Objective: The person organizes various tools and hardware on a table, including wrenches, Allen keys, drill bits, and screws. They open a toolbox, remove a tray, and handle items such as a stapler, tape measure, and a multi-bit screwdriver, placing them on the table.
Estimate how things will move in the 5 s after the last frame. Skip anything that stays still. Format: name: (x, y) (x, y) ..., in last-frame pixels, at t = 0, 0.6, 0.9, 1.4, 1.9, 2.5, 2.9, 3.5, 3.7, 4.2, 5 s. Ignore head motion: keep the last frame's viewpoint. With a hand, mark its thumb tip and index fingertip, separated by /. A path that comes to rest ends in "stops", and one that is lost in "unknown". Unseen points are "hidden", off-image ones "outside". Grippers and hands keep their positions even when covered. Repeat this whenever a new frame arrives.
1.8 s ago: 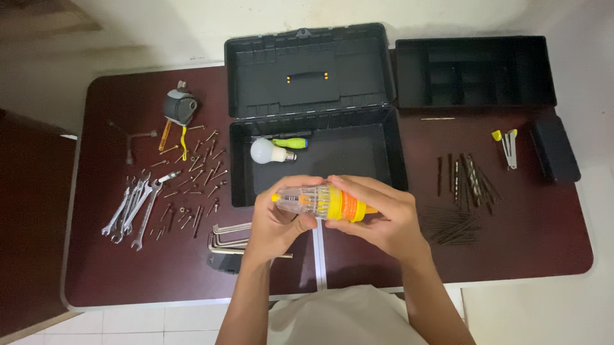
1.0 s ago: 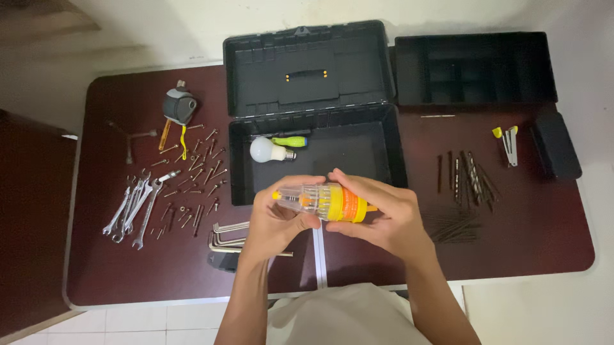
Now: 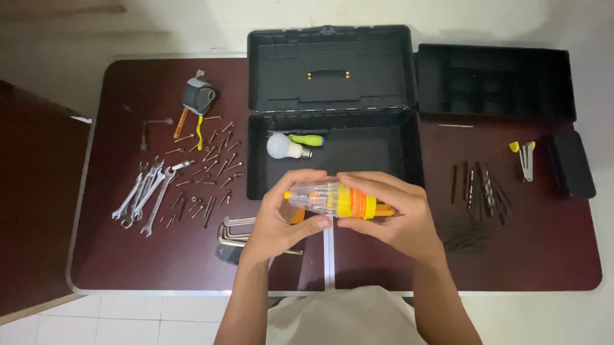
yellow multi-bit screwdriver: (347, 201) (327, 199) (318, 200) (305, 206) (292, 211) (293, 214) (293, 217) (297, 218) (299, 219) (302, 222) (326, 218)
clear plastic screwdriver cap: (312, 197) (295, 200) (286, 204) (271, 209) (260, 215) (268, 208) (268, 210) (269, 202) (271, 203) (264, 205) (262, 195)
left hand: (330, 225)/(324, 179) (318, 221)/(306, 180) (310, 224)/(296, 183) (296, 229)/(274, 187) (282, 237)/(256, 193) (283, 231)/(272, 185) (278, 233)/(275, 187) (277, 220)/(278, 189) (282, 218)/(279, 189) (277, 204)/(264, 189) (251, 199)/(260, 181)
right hand: (340, 225)/(342, 177) (325, 222)/(322, 179) (317, 224)/(310, 181) (306, 230)/(297, 184) (295, 240)/(285, 187) (293, 238)/(288, 190) (293, 247)/(285, 196) (293, 242)/(290, 185) (291, 243)/(294, 183) (294, 243)/(300, 180) (314, 239)/(317, 196)

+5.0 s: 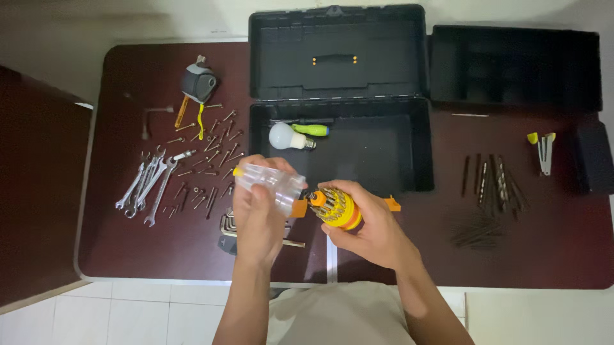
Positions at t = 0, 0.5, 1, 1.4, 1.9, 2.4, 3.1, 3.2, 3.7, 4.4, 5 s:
yellow multi-bit screwdriver: (337, 208) (352, 204) (365, 210) (367, 221) (366, 220) (376, 213) (357, 212) (356, 211) (349, 212) (358, 226) (360, 228)
clear plastic screwdriver cap: (272, 185) (299, 202) (329, 222) (340, 226) (341, 223) hidden hidden hidden hidden hidden hidden
left hand: (261, 190)/(269, 170) (315, 235)/(287, 174) (336, 241)/(329, 208) (347, 241)/(339, 213) (349, 241)/(340, 211) (350, 224)/(348, 199) (365, 229)/(354, 191) (364, 227)/(354, 192) (364, 232)/(354, 189) (364, 245)/(364, 200) (362, 251)/(365, 208)
right hand: (324, 229)/(327, 185) (338, 226)/(344, 184) (351, 232)/(359, 194) (353, 244)/(363, 203) (352, 244)/(364, 202) (361, 238)/(374, 196) (351, 232)/(363, 184) (349, 234)/(364, 184) (369, 216)/(371, 202) (374, 217)/(375, 206) (385, 219)/(379, 209)

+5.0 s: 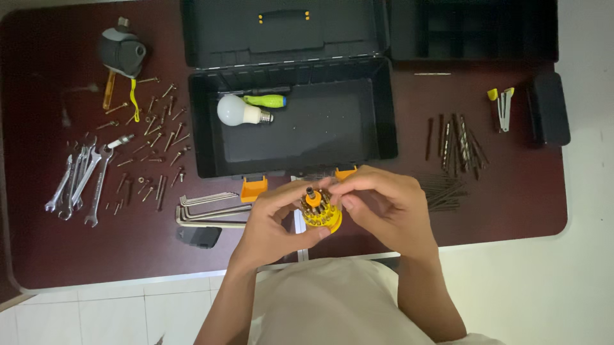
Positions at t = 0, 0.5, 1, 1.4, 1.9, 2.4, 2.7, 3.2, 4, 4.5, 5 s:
yellow multi-bit screwdriver: (320, 210) (310, 207) (314, 200) (315, 197) (319, 199) stops
left hand: (325, 234)/(324, 187) (311, 222)/(307, 182) (321, 218)/(314, 175) (326, 217)/(314, 176) (328, 220)/(320, 178) stops
right hand: (345, 201)/(337, 191) (343, 204)/(340, 195) (332, 204)/(334, 188) (333, 199)/(339, 190) (341, 193)/(344, 186) (342, 195)/(344, 189) (338, 198)/(343, 191) (337, 202)/(341, 191) (339, 204)/(344, 192) (342, 206)/(347, 190) (344, 207)/(347, 192)

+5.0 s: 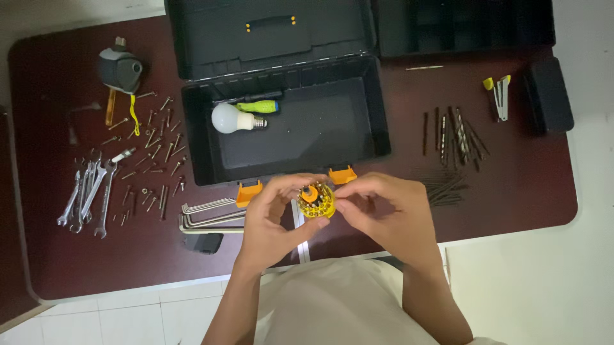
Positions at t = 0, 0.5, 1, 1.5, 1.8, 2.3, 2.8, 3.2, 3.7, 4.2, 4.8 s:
yellow multi-bit screwdriver: (316, 201) (315, 200) (313, 198) (313, 195) (312, 196) (313, 198) (312, 200) (311, 201) (308, 222) (301, 241) (302, 258)
small metal screwdriver bit: hidden hidden hidden hidden hidden hidden hidden (342, 200) (346, 229) (338, 249) (328, 250)
small metal screwdriver bit: hidden hidden hidden hidden hidden hidden hidden (354, 211) (357, 235) (350, 252) hidden
left hand: (326, 223)/(312, 182) (326, 221)/(311, 181) (326, 220)/(312, 179) (328, 217)/(311, 178) (326, 218)/(310, 180) (325, 221)/(309, 182) (325, 221)/(310, 183) (320, 219)/(305, 181) (305, 231)/(308, 192) (295, 251)/(305, 214) (303, 261)/(299, 237)
right hand: (340, 206)/(342, 191) (336, 202)/(339, 188) (334, 199)/(338, 189) (334, 194)/(339, 187) (345, 192)/(348, 185) (337, 199)/(339, 193) (336, 204)/(340, 197) (353, 198)/(355, 192) (356, 219)/(355, 216) (345, 238)/(345, 237) (329, 237)/(330, 234)

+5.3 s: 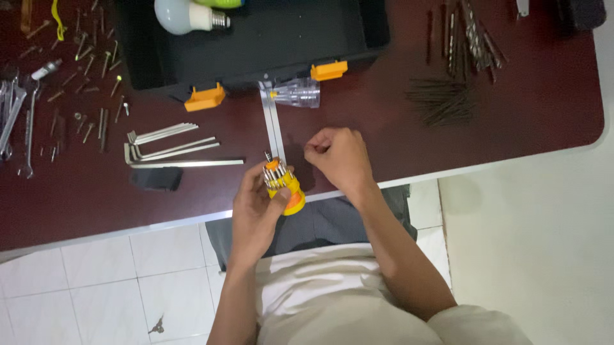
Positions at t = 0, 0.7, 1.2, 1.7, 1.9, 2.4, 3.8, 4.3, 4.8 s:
yellow multi-bit screwdriver: (283, 187) (283, 180) (282, 182) (289, 182) (290, 183) (292, 184) (295, 184) (295, 188) (290, 187)
small metal screwdriver bit: (311, 163) (299, 148) stops
left hand: (287, 190)/(277, 165) (284, 185)/(279, 158) (281, 186)/(282, 156) (301, 195)/(283, 162) (301, 196)/(285, 163) (301, 196)/(290, 163) (302, 197)/(290, 160) (299, 197)/(293, 162) (288, 192)/(283, 167)
right hand: (308, 150)/(311, 146) (308, 147)/(313, 145) (309, 152)/(314, 146) (304, 175)/(306, 169) (305, 174)/(306, 169) (322, 152)/(327, 149) (311, 174)/(312, 170) (338, 150)/(340, 142) (323, 153)/(330, 143)

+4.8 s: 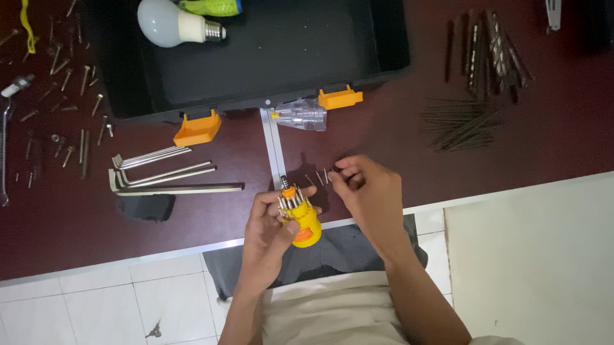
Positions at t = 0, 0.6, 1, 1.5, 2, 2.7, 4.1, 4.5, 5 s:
yellow multi-bit screwdriver: (298, 217) (296, 212) (297, 211) (305, 212) (300, 216) (298, 218) (293, 215) (283, 213) (298, 213)
small metal screwdriver bit: (334, 170) (335, 170) (336, 172) (336, 172) (336, 172) hidden (324, 179) stops
left hand: (296, 222)/(290, 194) (284, 219)/(290, 190) (287, 218)/(292, 189) (304, 224)/(298, 188) (288, 223)/(296, 190) (286, 223)/(297, 188) (303, 225)/(292, 184) (275, 213)/(286, 185) (302, 225)/(288, 187)
right hand: (332, 175)/(341, 164) (330, 173)/(340, 169) (331, 188)/(337, 180) (321, 200)/(323, 195) (346, 171)/(353, 170) (325, 176)/(330, 176) (332, 179)/(338, 179) (324, 177)/(331, 182) (320, 198)/(325, 192)

